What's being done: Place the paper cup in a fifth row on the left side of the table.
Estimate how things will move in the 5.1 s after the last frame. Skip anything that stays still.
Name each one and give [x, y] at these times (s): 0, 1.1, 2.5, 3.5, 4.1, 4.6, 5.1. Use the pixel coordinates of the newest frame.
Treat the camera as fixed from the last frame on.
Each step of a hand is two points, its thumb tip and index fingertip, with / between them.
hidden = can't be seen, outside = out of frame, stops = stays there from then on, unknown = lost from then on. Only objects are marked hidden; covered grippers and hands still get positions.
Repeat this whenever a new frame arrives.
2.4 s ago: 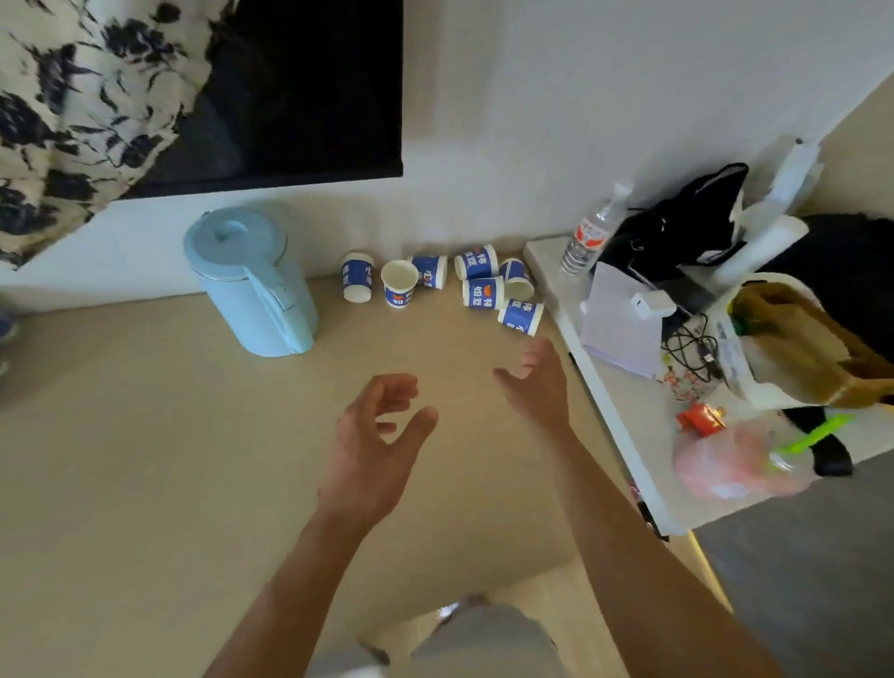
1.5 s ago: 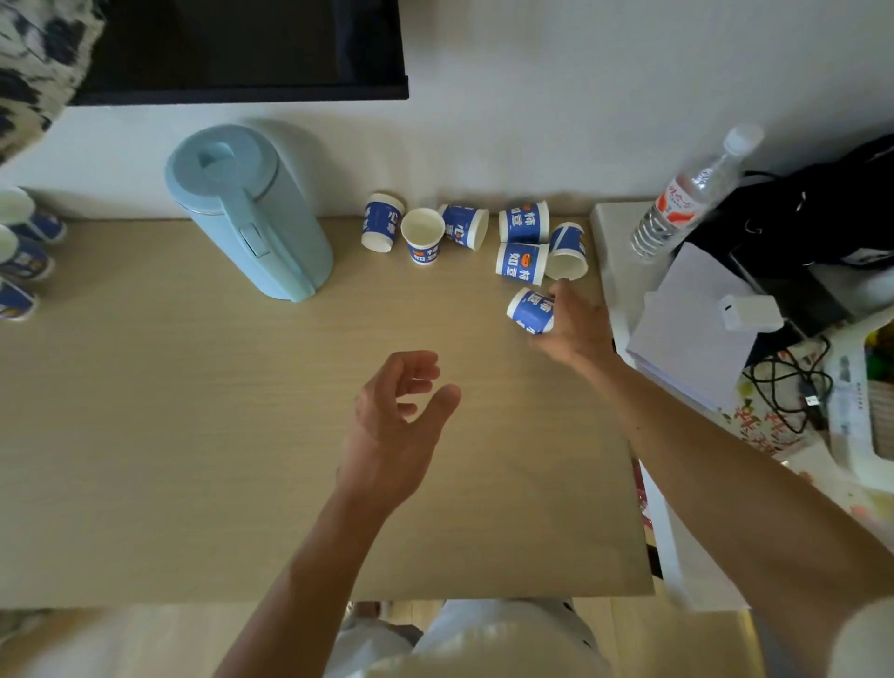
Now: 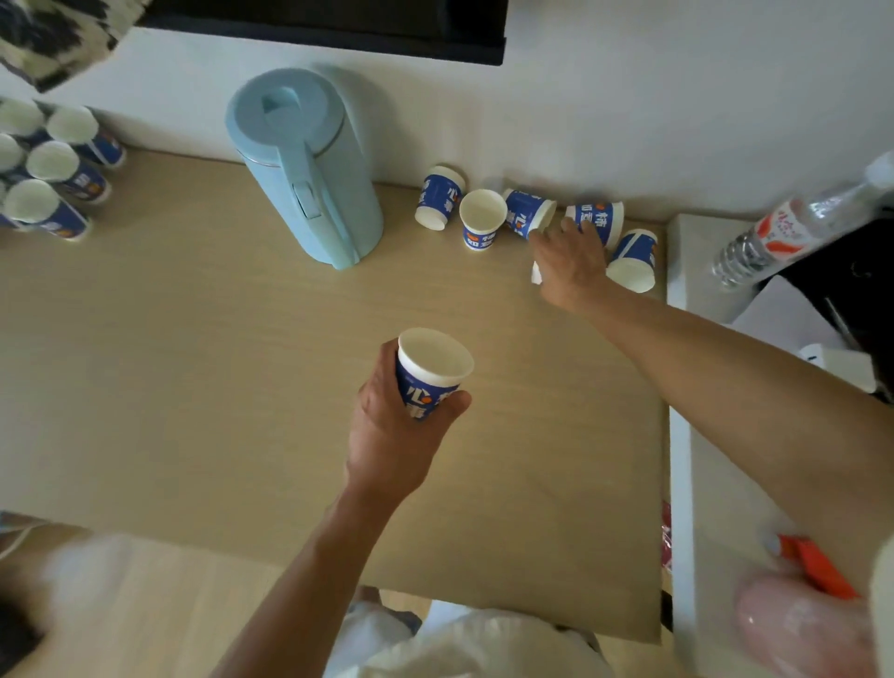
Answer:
blue and white paper cup: [429, 373] outside outside outside outside outside outside
blue and white paper cup: [548, 270] [46, 502] outside outside outside stops
left hand: [464, 401]/[424, 354] outside outside outside outside outside outside
right hand: [553, 276]/[544, 244] [32, 550]/[48, 444] outside outside outside outside outside

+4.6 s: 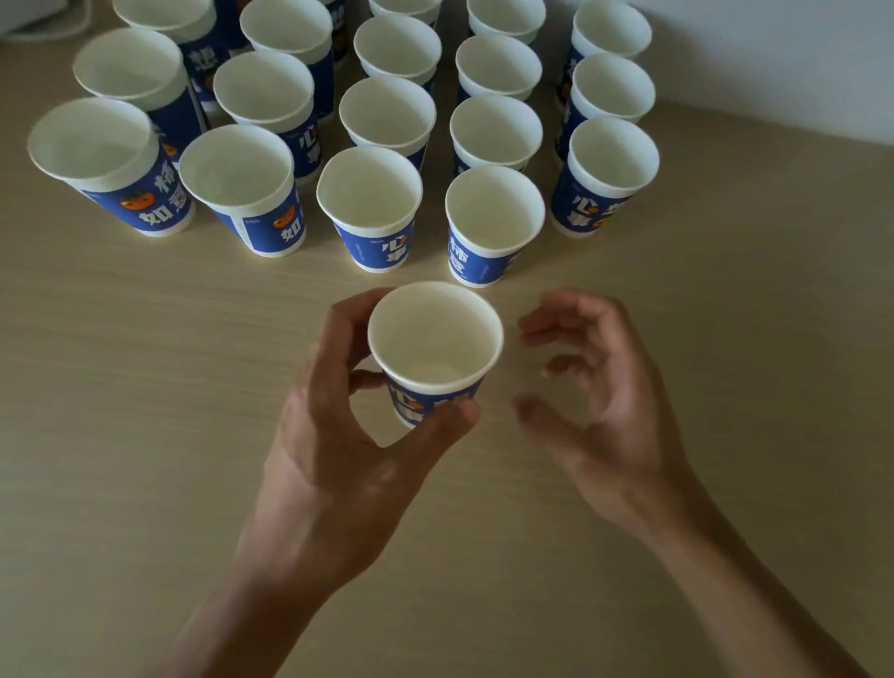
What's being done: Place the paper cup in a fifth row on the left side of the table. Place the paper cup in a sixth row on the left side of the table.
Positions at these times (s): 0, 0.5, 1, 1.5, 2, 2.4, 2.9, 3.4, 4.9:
blue and white paper cup: [434, 351] [600, 303] [607, 251] [589, 246] stops
left hand: [473, 412]/[421, 300] [595, 414]/[522, 274] [502, 450]/[454, 339] [506, 477]/[465, 361] unknown
right hand: [517, 399]/[545, 301] [551, 362]/[617, 269] [566, 291]/[622, 234] [592, 325]/[664, 262] outside unknown

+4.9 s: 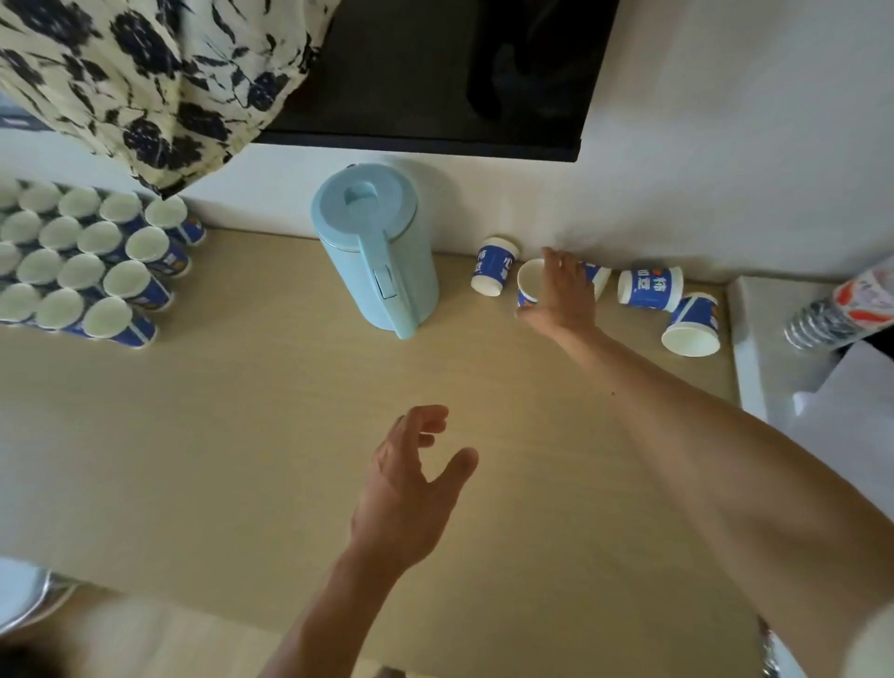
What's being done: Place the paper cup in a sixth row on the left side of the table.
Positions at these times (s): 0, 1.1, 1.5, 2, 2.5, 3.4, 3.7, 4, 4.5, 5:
blue and white paper cup: [534, 285] [562, 368] [552, 374] [527, 393] [328, 447] outside outside outside outside outside
blue and white paper cup: [693, 324] [693, 326] [693, 327] [653, 368] [489, 411] outside outside outside outside outside
left hand: [469, 447]/[447, 411] [586, 402]/[557, 355] [577, 404]/[545, 359] [555, 421]/[517, 375] [368, 477]/[323, 425] outside outside outside outside outside
right hand: [522, 312]/[548, 255] [637, 345]/[639, 282] [723, 351]/[694, 313] [664, 396]/[654, 346] [472, 453]/[494, 409] outside outside outside outside outside

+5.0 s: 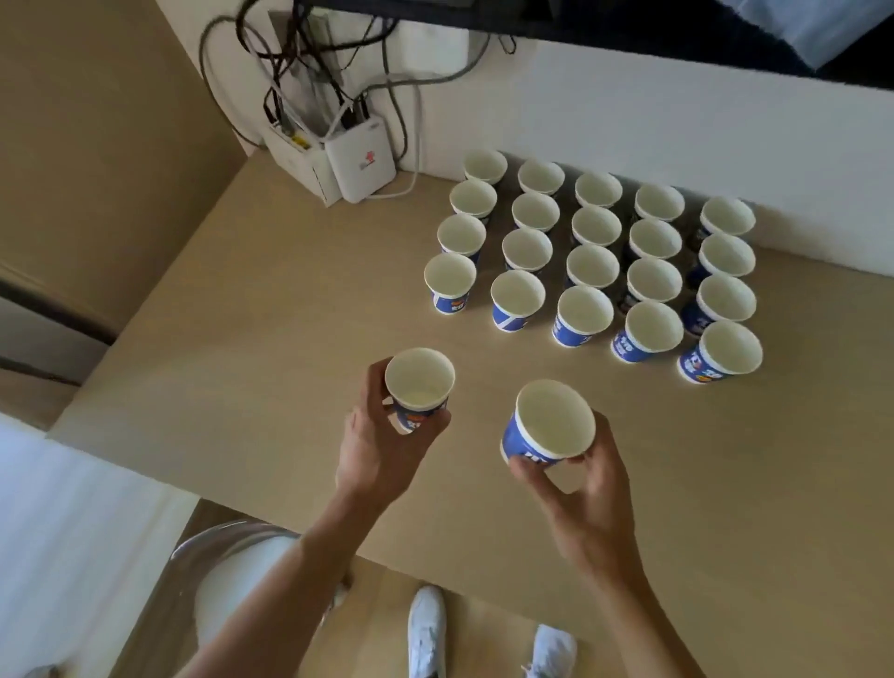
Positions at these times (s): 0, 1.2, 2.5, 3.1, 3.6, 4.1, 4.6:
blue and white paper cup: [419, 387] [446, 314] stops
blue and white paper cup: [548, 425] [514, 377] [511, 345] stops
left hand: [446, 411]/[411, 365] [457, 350]/[432, 315] [445, 420]/[413, 359] [496, 483]/[466, 428] outside/[751, 596] unknown
right hand: [515, 459]/[548, 414] [487, 404]/[518, 364] [485, 368]/[516, 336] [563, 439]/[614, 403] [859, 621]/outside outside unknown

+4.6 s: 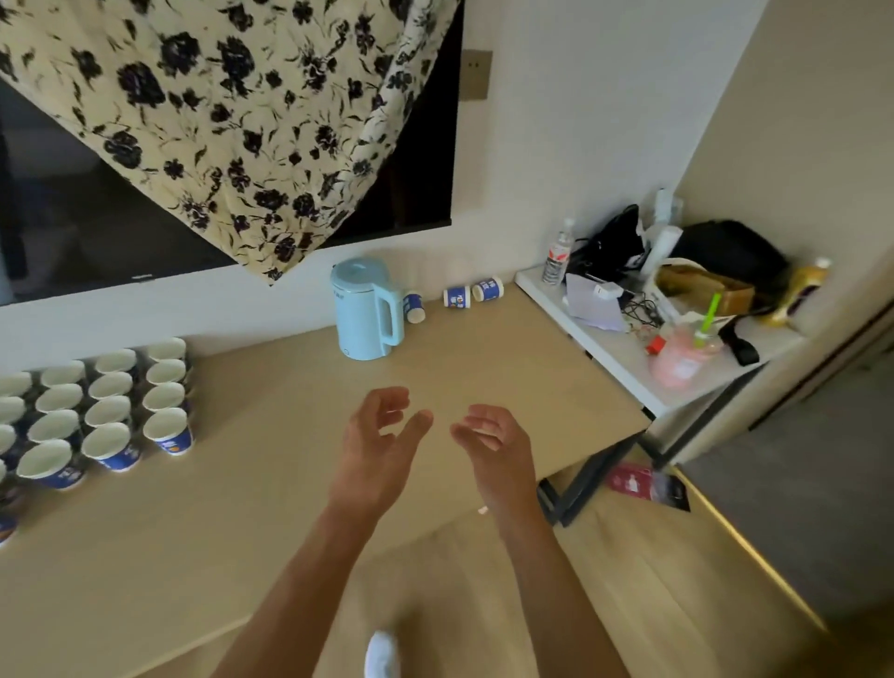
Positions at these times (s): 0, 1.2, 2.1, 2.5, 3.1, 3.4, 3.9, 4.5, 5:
blue and white paper cup: [413, 308] [413, 308] [419, 304] [450, 296] [456, 299] [450, 303] [447, 307] [380, 395] [174, 523]
blue and white paper cup: [457, 296] [457, 296] [457, 296] [457, 296] [458, 295] [456, 307] [468, 313] [420, 368] [260, 455]
left hand: [426, 409]/[411, 394] [479, 299]/[467, 297] [434, 325]/[426, 322] [468, 292]/[435, 299] [474, 295]/[453, 297] [469, 300]/[448, 302] [466, 306]/[444, 304] [407, 399]/[375, 383] [224, 511]/[150, 509]
right hand: [453, 425]/[466, 412] [455, 299]/[460, 298] [410, 303]/[425, 299] [453, 306]/[453, 284] [467, 304]/[465, 284] [466, 313]/[463, 297] [474, 319]/[467, 296] [435, 385]/[407, 345] [269, 484]/[249, 432]

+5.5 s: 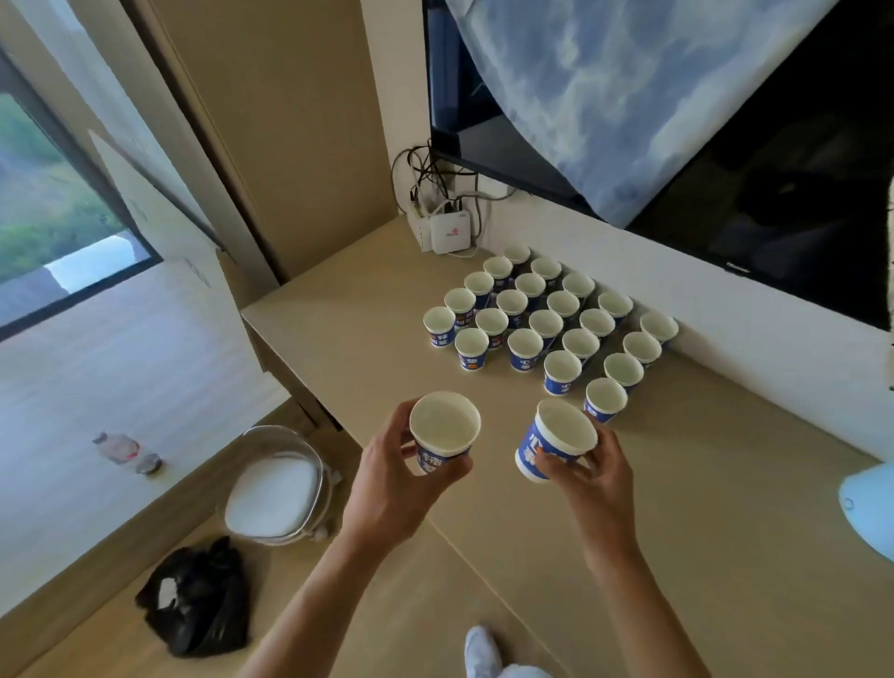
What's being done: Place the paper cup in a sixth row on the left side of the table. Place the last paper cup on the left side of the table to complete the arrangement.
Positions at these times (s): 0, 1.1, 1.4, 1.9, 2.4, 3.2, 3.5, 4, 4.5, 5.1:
blue and white paper cup: [444, 432] [437, 377] [436, 380] [435, 379] [454, 384] [534, 398] stops
blue and white paper cup: [555, 439] [501, 374] stops
left hand: [471, 459]/[444, 408] [442, 409]/[448, 375] [439, 412]/[447, 380] [439, 410]/[447, 378] [459, 414]/[463, 381] [479, 431]/[489, 397] [475, 428]/[485, 395] [467, 430]/[477, 396] [458, 412]/[464, 388] outside
right hand: [538, 456]/[561, 414] [487, 384]/[514, 369] [488, 383]/[517, 368] [492, 382]/[515, 366] [493, 430]/[508, 399] [520, 407]/[555, 394] [525, 406]/[556, 394] [525, 419]/[567, 407] [526, 458]/[581, 457] outside

